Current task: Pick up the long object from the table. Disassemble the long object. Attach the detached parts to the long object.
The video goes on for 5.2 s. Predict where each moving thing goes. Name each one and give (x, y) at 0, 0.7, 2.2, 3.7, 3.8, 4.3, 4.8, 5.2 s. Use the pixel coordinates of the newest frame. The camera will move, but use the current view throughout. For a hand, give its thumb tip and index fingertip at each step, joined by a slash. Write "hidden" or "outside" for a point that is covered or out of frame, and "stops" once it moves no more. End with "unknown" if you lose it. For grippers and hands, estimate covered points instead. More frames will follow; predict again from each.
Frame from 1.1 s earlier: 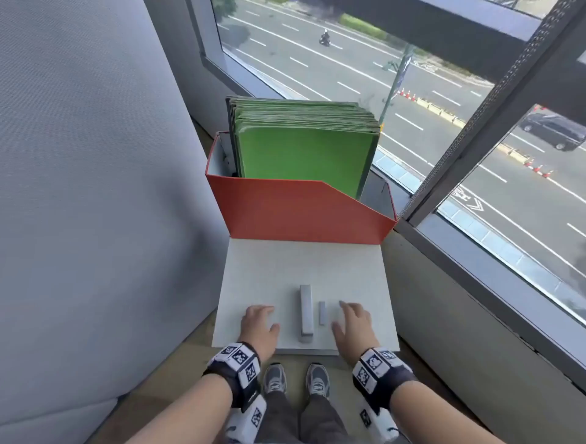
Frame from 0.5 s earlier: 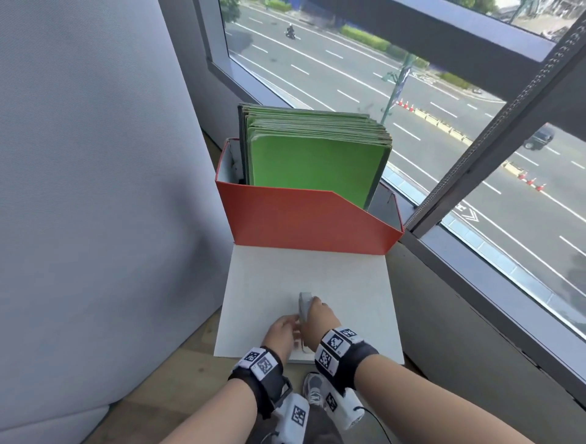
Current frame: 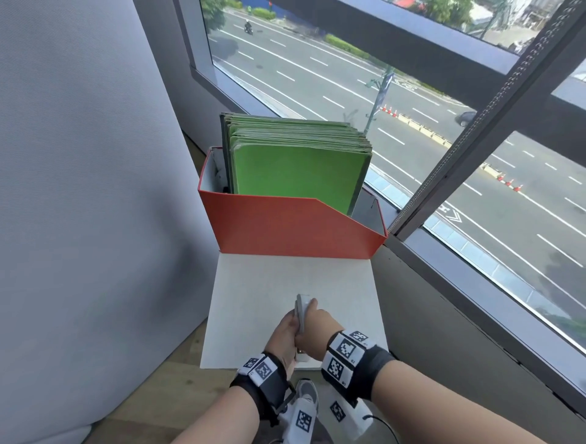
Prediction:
light grey stapler: (301, 316) (302, 317) (294, 313) (293, 307) (293, 306) (294, 305) (309, 319) (305, 312)
small strip of staples: (315, 330) (315, 330) (299, 303) (294, 316) (294, 318) hidden hidden hidden
left hand: (307, 309)/(315, 305) (288, 338)/(304, 332) (289, 323)/(303, 321) (290, 314)/(304, 313) (292, 315)/(304, 313) (290, 319)/(303, 313) (300, 331)/(315, 330) (299, 324)/(311, 323)
right hand: (301, 330)/(316, 295) (308, 273)/(316, 277) (299, 307)/(299, 301) (297, 317)/(293, 310) (296, 319)/(293, 314) (297, 340)/(298, 344) (320, 262)/(317, 266) (311, 259)/(309, 257)

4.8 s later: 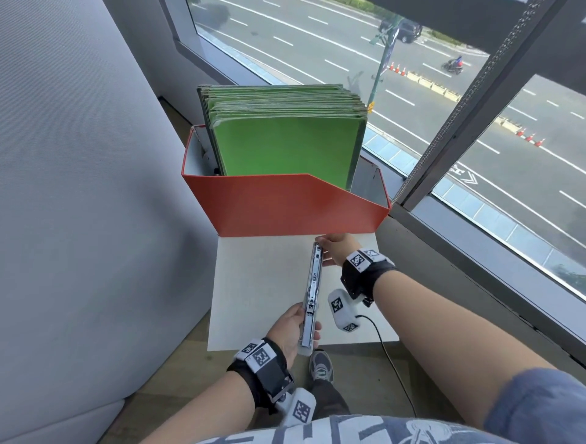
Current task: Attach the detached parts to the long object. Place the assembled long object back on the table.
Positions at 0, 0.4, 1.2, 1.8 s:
left hand: (302, 311)/(318, 309) (301, 304)/(313, 303) (316, 294)/(318, 296) (316, 284)/(307, 280)
right hand: (320, 240)/(318, 244) (309, 239)/(306, 237) (311, 308)/(316, 302) (309, 303)/(308, 296)

